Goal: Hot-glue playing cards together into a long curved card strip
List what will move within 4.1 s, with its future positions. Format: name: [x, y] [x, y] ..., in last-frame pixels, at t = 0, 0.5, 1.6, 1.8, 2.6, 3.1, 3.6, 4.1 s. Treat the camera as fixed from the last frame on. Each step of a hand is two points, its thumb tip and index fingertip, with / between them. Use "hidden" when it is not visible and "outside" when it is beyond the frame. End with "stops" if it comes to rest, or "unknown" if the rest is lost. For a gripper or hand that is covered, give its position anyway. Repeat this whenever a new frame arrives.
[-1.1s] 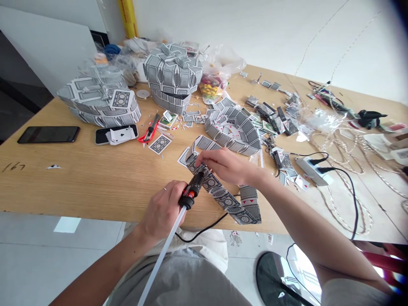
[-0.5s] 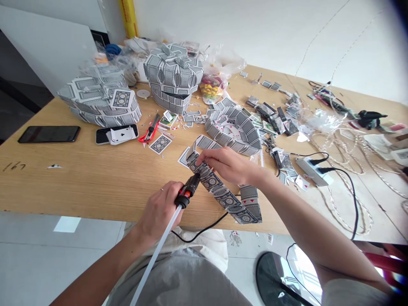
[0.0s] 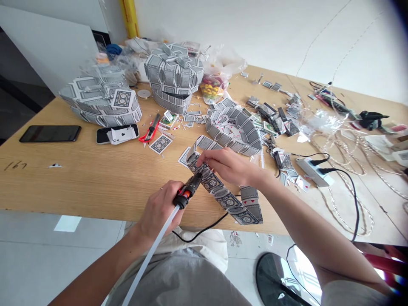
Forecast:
black hot glue gun: [189, 190] [188, 191] [174, 180] [172, 182] [164, 168] [165, 169] [161, 170] [160, 172]
left hand: [183, 197]/[185, 190] [181, 198]/[185, 191] [179, 188]/[176, 189] [176, 188]/[173, 193] [171, 173]/[169, 182] [171, 174]/[170, 183] [168, 175]/[167, 185] [166, 177]/[165, 186]
right hand: [206, 160]/[198, 169] [207, 160]/[200, 168] [208, 160]/[200, 169] [208, 163]/[202, 169] [201, 175]/[205, 171] stops

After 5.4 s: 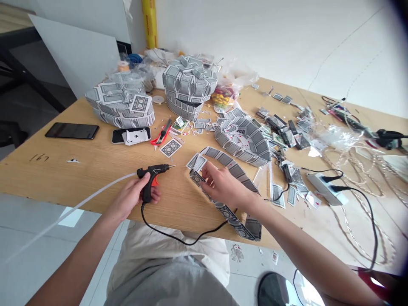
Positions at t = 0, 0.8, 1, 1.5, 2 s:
curved strip of glued playing cards: [226, 196] [225, 193] [225, 191] [227, 171] [220, 170]
left hand: [154, 172]/[158, 186] [179, 179]/[179, 172] [191, 183]/[195, 171] [190, 180]/[189, 177] [191, 184]/[193, 179]
right hand: [204, 183]/[204, 179] [246, 229]/[254, 208] [240, 231]/[249, 213] [252, 198]/[253, 194] [234, 192]/[237, 182]

